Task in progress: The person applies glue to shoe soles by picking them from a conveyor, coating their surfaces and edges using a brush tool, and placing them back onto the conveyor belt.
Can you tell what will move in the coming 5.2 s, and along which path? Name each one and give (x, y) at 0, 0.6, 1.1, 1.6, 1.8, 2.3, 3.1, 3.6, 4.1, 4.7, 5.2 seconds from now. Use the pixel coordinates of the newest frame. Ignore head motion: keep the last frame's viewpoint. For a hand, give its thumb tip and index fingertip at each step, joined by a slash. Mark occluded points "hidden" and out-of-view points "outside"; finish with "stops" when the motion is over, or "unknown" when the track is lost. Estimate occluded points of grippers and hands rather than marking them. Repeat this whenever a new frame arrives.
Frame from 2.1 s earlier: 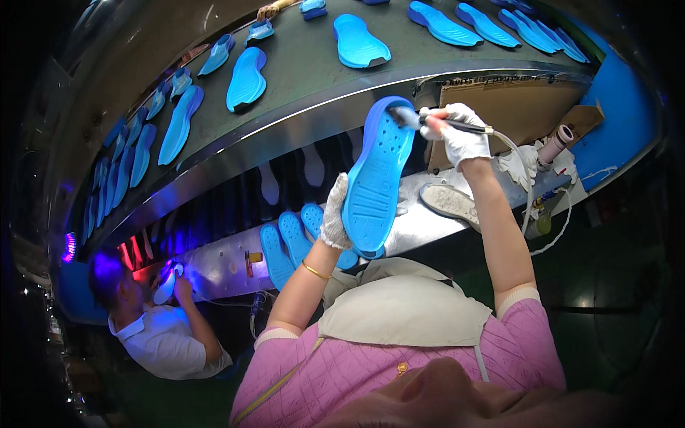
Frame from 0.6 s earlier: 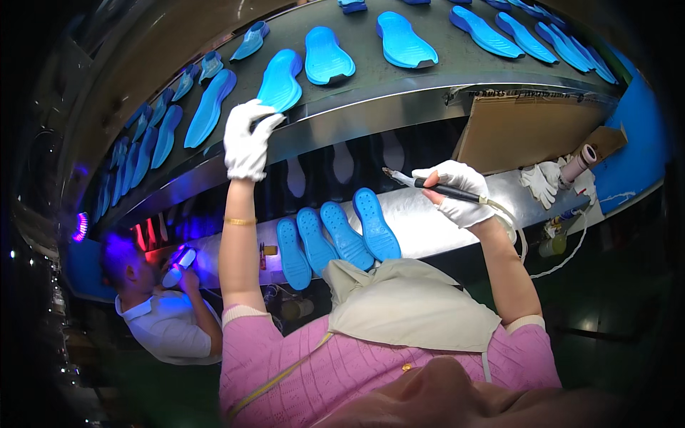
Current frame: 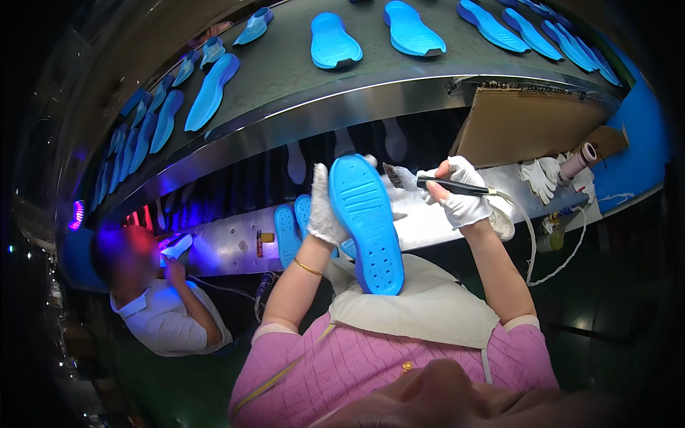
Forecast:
glue brush with hose: (444, 185) (429, 194) (433, 224) (425, 230) (423, 220) (432, 220) (438, 214) (444, 201) (456, 198) (444, 197) (439, 225)
blue shoe sole: (367, 223) (400, 205) (393, 218) (367, 176) (353, 162) (347, 153) (397, 170) (390, 166) (370, 195) (409, 198) (387, 183)
left hand: (315, 161)/(375, 157) (351, 167)/(397, 157) (348, 181)/(398, 178) (318, 178)/(394, 153) (302, 176)/(382, 137) (289, 178)/(375, 128) (403, 131)/(409, 143) (394, 128)/(401, 147) (345, 171)/(387, 175) (366, 169)/(406, 165) (345, 160)/(395, 151)
right hand: (428, 185)/(438, 175) (411, 195)/(418, 186) (418, 229)/(423, 222) (412, 230)/(416, 223) (411, 226)/(416, 221) (423, 226)/(425, 217) (417, 229)/(419, 221) (429, 212)/(432, 206) (441, 202)/(449, 189) (425, 201)/(432, 189) (419, 230)/(424, 219)

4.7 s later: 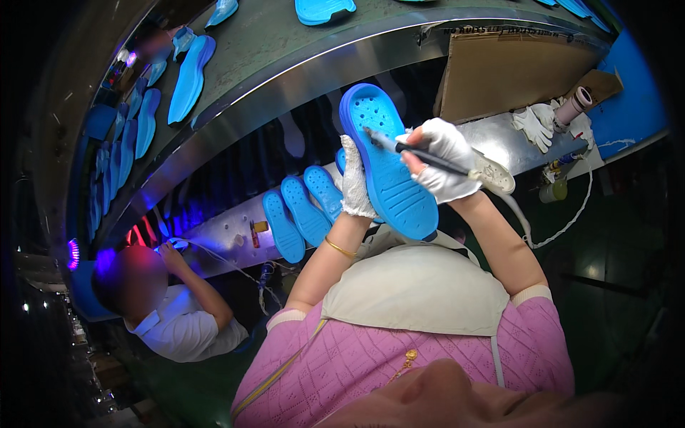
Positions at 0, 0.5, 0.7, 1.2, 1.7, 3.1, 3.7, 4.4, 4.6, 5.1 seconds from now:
glue brush with hose: (423, 156) (422, 187) (415, 206) (417, 199) (418, 181) (432, 169) (440, 165) (457, 122) (461, 126) (450, 136)
blue shoe sole: (387, 163) (361, 150) (356, 146) (367, 114) (340, 105) (401, 136) (382, 135) (375, 129) (365, 125) (290, 40)
left hand: (336, 141)/(380, 128) (312, 135)/(365, 116) (307, 133)/(361, 115) (321, 140)/(376, 111) (294, 140)/(353, 98) (375, 112)/(394, 129) (340, 121)/(383, 126) (328, 147)/(373, 135) (321, 145)/(369, 134) (233, 61)/(301, 30)
right hand: (403, 163)/(408, 150) (402, 195)/(404, 183) (401, 204)/(403, 195) (404, 199)/(409, 192) (403, 190)/(404, 184) (415, 190)/(418, 180) (430, 173)/(432, 167) (440, 130)/(442, 129) (442, 130)/(445, 125) (425, 147)/(438, 139)

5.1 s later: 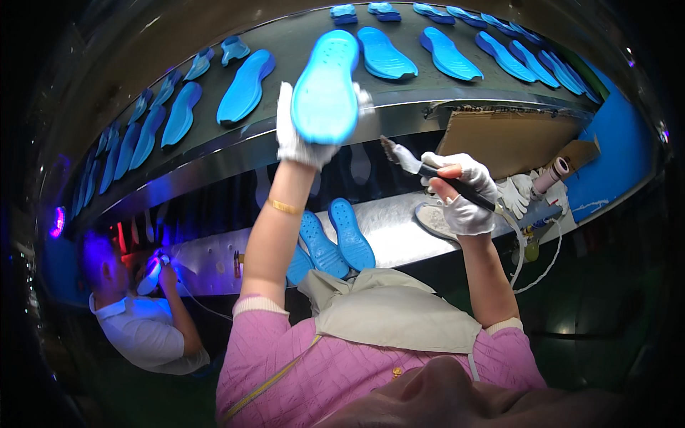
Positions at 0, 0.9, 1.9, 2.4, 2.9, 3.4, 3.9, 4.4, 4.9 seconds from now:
glue brush with hose: (444, 179) (411, 190) (391, 202) (382, 200) (377, 234) (397, 208) (381, 225) (395, 218) (391, 231)
blue shoe sole: (326, 88) (323, 68) stops
blue shoe sole: (245, 87) (231, 113) (346, 236) (360, 233) (349, 226) (345, 188) (311, 170) (308, 171) (359, 174)
left hand: (289, 89)/(348, 83) (199, 131)/(209, 125) (287, 194)/(341, 178) (308, 194)/(350, 182) (298, 186)/(356, 178) (306, 188)/(361, 176) (267, 191)/(336, 145) (265, 195)/(337, 148) (335, 152)/(374, 161)
right hand: (425, 186)/(436, 179) (403, 195)/(408, 181) (374, 205)/(382, 195) (367, 208)/(374, 199) (367, 238)/(371, 231) (380, 215)/(384, 213) (376, 227)/(379, 223) (386, 228)/(389, 223) (385, 241)/(383, 237)

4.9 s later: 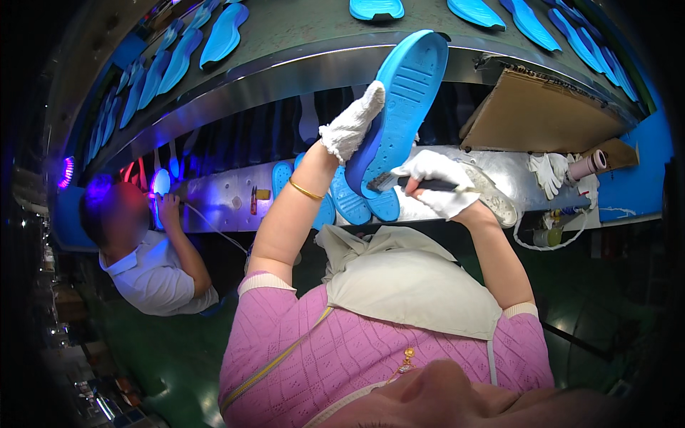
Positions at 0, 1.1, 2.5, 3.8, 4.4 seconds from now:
glue brush with hose: (423, 184) (468, 156) (437, 197) (427, 180) (428, 187)
blue shoe sole: (396, 116) (365, 92) (392, 151) (380, 106) (383, 100)
left hand: (372, 87)/(415, 104) (327, 86)/(372, 82) (348, 123)/(405, 118) (334, 129)/(392, 103) (327, 121)/(390, 93)
right hand: (415, 194)/(414, 190) (451, 168)/(456, 161) (419, 194)/(424, 186) (408, 184)/(410, 177) (412, 193)/(414, 186)

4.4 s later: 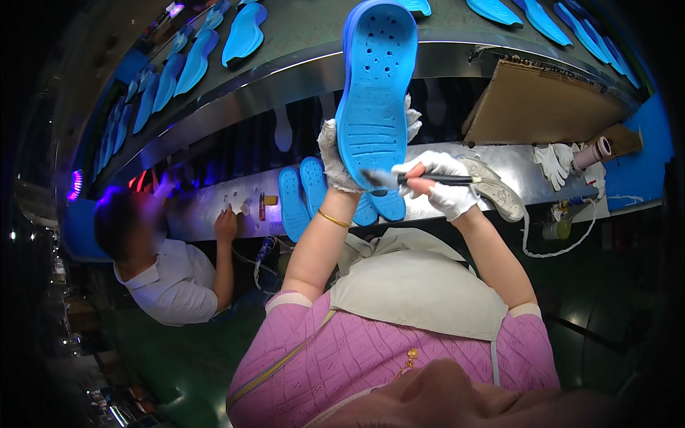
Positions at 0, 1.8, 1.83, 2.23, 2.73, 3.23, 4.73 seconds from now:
glue brush with hose: (426, 179) (446, 168) (442, 175) (426, 174) (419, 178) (452, 143) (446, 166)
blue shoe sole: (376, 96) (405, 106) (404, 104) (398, 125) (400, 130) (407, 136) (385, 98)
left hand: (323, 119)/(383, 89) (363, 105)/(413, 102) (357, 108)/(415, 98) (354, 132)/(405, 113) (353, 142)/(393, 128) (359, 147)/(397, 135) (349, 93)/(411, 88)
right hand: (411, 185)/(412, 178) (430, 177)/(435, 169) (423, 177)/(430, 169) (414, 174)/(419, 167) (395, 174)/(401, 163) (431, 143)/(435, 133) (432, 173)/(436, 161)

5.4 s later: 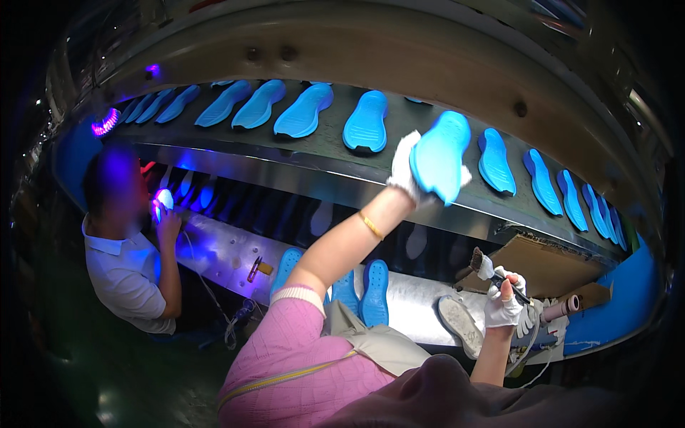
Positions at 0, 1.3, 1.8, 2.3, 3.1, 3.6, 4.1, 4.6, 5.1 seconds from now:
glue brush with hose: (503, 282) (492, 287) (495, 306) (479, 299) (487, 314) (486, 325) (507, 332) (506, 324) (497, 315)
blue shoe sole: (441, 157) (399, 124) (377, 128) (283, 111) (304, 109) stops
blue shoe sole: (366, 121) (348, 119) (334, 109) (260, 97) (274, 104) stops
blue shoe sole: (304, 110) (304, 110) (300, 109) (226, 111) (243, 106) stops
blue shoe sole: (375, 293) (375, 293) (375, 293) (375, 293) (375, 293) (378, 298) (420, 292) (458, 158) (458, 160)
left hand: (416, 136)/(452, 140) (456, 138)/(466, 118) (404, 142)/(390, 130) (302, 117)/(294, 111) (377, 323)/(350, 302) (392, 295)/(366, 270) (429, 301)/(420, 256) (465, 156)/(441, 118) (350, 285)/(325, 274)
right hand: (506, 287)/(510, 278) (497, 290)/(503, 285) (496, 308)/(501, 303) (476, 298)/(482, 292) (485, 313)/(488, 309) (482, 324)/(486, 320) (503, 328)/(506, 326) (500, 321)/(504, 317) (493, 313)/(495, 309)

